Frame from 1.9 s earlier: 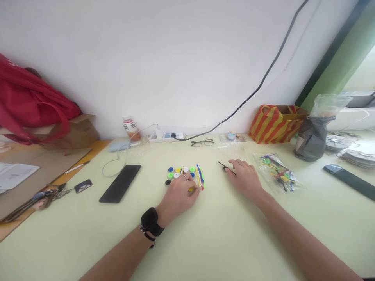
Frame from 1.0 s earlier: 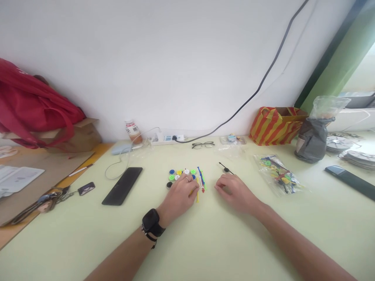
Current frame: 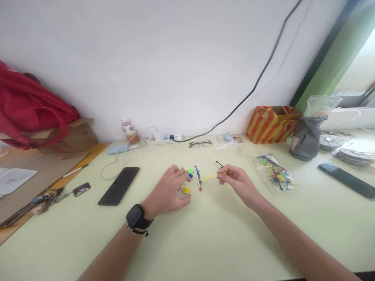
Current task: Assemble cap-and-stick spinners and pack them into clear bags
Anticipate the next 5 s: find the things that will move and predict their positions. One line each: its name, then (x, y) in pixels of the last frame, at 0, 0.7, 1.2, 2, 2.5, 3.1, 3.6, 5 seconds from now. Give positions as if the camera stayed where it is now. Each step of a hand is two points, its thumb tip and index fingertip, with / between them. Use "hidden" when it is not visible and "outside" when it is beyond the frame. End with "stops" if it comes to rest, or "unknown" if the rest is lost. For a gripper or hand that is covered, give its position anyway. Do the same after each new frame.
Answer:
yellow cap: (186, 190) (199, 189) (200, 185) (204, 190) (204, 185) stops
yellow stick: (213, 176) (197, 191) (201, 187) (206, 189) stops
left hand: (190, 195)/(192, 187) (207, 195)/(205, 191) (204, 191)/(204, 184) (207, 195)/(208, 192) (204, 191)/(202, 183) (204, 191)/(201, 184) (204, 189)/(203, 183) (200, 183)/(200, 183)
right hand: (217, 175)/(218, 177) (210, 187)/(210, 187) (211, 186)/(209, 186) (210, 187)/(209, 185) (215, 184)/(209, 174) (211, 186)/(213, 189) (212, 186)/(210, 182) (213, 189)/(219, 196)

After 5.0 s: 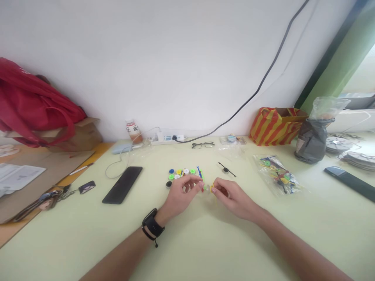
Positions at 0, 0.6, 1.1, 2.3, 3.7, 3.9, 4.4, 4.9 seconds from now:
yellow cap: (207, 187) (219, 184) (224, 175) hidden hidden hidden hidden hidden
yellow stick: (209, 188) (217, 184) (224, 175) hidden hidden hidden hidden hidden
blue cap: hidden (192, 177) (194, 184) (204, 195) (203, 184) (206, 191) (203, 186) (206, 190)
blue stick: (200, 173) (200, 173) (200, 173) (205, 170) (206, 186) (208, 193) (204, 188) (206, 192)
left hand: (203, 184)/(202, 184) (193, 183)/(193, 178) (195, 185)/(196, 184) (208, 198)/(209, 192) (208, 189)/(208, 183) (211, 196)/(211, 191) (206, 191)/(202, 188) (207, 195)/(206, 195)
right hand: (215, 190)/(221, 197) (222, 187)/(223, 190) (222, 177)/(223, 177) (214, 179)/(211, 177) (214, 183)/(215, 182) (214, 184)/(214, 181) (213, 183)/(208, 178) (214, 181)/(211, 178)

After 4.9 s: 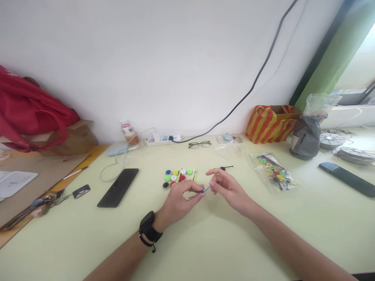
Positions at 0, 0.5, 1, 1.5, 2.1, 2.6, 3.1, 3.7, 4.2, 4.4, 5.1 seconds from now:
blue cap: (202, 190) (204, 188) (204, 187) (202, 187) (204, 188) (213, 196) (215, 187) (217, 178) stops
blue stick: (200, 193) (206, 190) (205, 189) (203, 189) (204, 191) (213, 195) (208, 182) (213, 175) stops
red stick: (191, 187) (191, 187) (191, 187) (191, 187) (191, 187) (191, 187) (191, 187) (192, 181) (195, 176) (197, 172) (215, 173)
left hand: (204, 195)/(202, 195) (205, 191)/(203, 186) (204, 190)/(202, 186) (203, 189)/(201, 184) (204, 190)/(202, 186) (185, 178)/(188, 177) (187, 178)/(188, 179) (191, 190)/(188, 195) (186, 186)/(186, 191) (187, 183)/(187, 186) (194, 183)/(203, 177)
right hand: (210, 181)/(207, 178) (216, 179)/(211, 171) (210, 184)/(216, 194) (213, 185)/(211, 172) (206, 190)/(210, 196) (217, 196)/(219, 200) (220, 187)/(217, 189) (222, 176)/(225, 179) (215, 186)/(215, 188) (204, 196)/(200, 192) (217, 176)/(214, 175)

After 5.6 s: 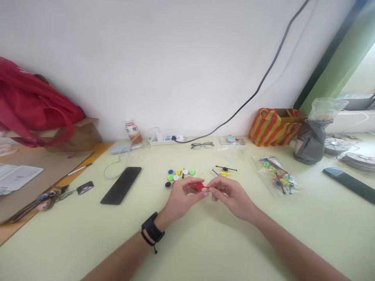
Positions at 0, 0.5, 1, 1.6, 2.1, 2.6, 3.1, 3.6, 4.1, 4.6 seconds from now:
red cap: (199, 187) (202, 186) (204, 189) (209, 192) (206, 187) (207, 188) (210, 193) (215, 185) (218, 180) (217, 180)
red stick: (198, 187) (201, 188) (204, 189) (209, 196) (208, 189) (208, 189) (212, 195) (209, 189) (216, 180) (211, 180)
green stick: hidden hidden hidden hidden hidden hidden hidden (195, 177) (201, 179) (208, 181)
left hand: (208, 194)/(206, 184) (207, 191)/(209, 183) (206, 193)/(208, 188) (211, 197)/(214, 192) (206, 191)/(205, 185) (207, 192)/(206, 188) (210, 199)/(207, 189) (191, 186)/(191, 188) (187, 182)/(189, 186) (197, 185)/(200, 181)
right hand: (210, 188)/(209, 190) (213, 188)/(210, 191) (213, 188)/(211, 189) (214, 184)/(212, 180) (219, 184)/(213, 172) (211, 187)/(212, 195) (210, 192)/(217, 201) (216, 193)/(214, 197) (218, 181)/(221, 182) (219, 182)/(212, 184)

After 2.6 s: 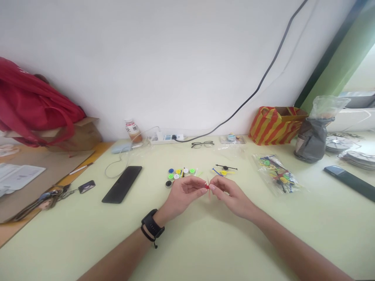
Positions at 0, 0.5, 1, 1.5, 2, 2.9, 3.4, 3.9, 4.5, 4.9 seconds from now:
red cap: (207, 187) (210, 192) (215, 184) (219, 179) stops
red stick: (209, 188) (212, 194) (209, 188) (216, 179) (211, 179) stops
green cap: (192, 171) (192, 171) (192, 171) (192, 171) (192, 171) (193, 174) (196, 185) (199, 198) (200, 190) (201, 185)
green stick: hidden hidden (195, 176) (201, 178) (208, 180) (220, 171) (220, 174) (216, 178) (215, 178) (213, 181)
left hand: (207, 191)/(206, 187) (211, 197)/(208, 188) (191, 185)/(192, 187) (188, 181)/(189, 185) (198, 184)/(201, 180) (194, 183)/(198, 180) (199, 184)/(201, 188) (209, 201)/(202, 202) (197, 188)/(192, 199) (209, 190)/(208, 185)
right hand: (211, 186)/(213, 194) (211, 191)/(217, 200) (216, 192)/(215, 196) (219, 180)/(221, 181) (219, 181)/(213, 183) (222, 179)/(220, 181) (220, 174)/(222, 184) (216, 180)/(213, 165) (216, 178)/(215, 181) (217, 179)/(213, 181)

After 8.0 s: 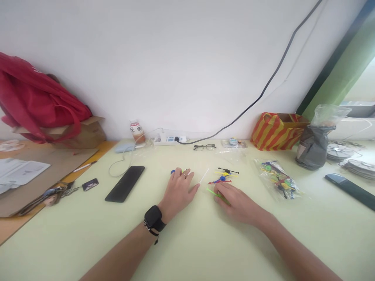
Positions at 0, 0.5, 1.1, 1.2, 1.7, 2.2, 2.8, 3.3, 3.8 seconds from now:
red cap: (219, 182) (219, 182) (216, 177) stops
red stick: (217, 182) (217, 182) (214, 178) (213, 175) stops
green stick: (218, 195) (216, 197) (217, 181) (215, 179) (214, 179) (214, 179) hidden hidden hidden
white cap: (187, 173) (193, 179) (201, 187) (201, 188) (201, 189) (200, 182) (203, 183) (208, 188) (208, 188)
white stick: (204, 176) (204, 176) (206, 187) (208, 188) (207, 199) (208, 193) (218, 185) (210, 189) (210, 189)
left hand: (198, 185)/(195, 178) (204, 193)/(208, 186) (204, 195)/(204, 200) (205, 196)/(205, 200) (202, 191)/(205, 191) (202, 182)/(202, 180) (203, 180)/(207, 181) (213, 193)/(214, 189) (210, 194)/(212, 188)
right hand: (220, 199)/(220, 200) (220, 197)/(224, 201) (221, 182)/(222, 186) (221, 181)/(221, 183) (212, 193)/(208, 198) (215, 193)/(213, 196) (217, 185)/(219, 190) (213, 190)/(213, 190) (215, 186)/(216, 188)

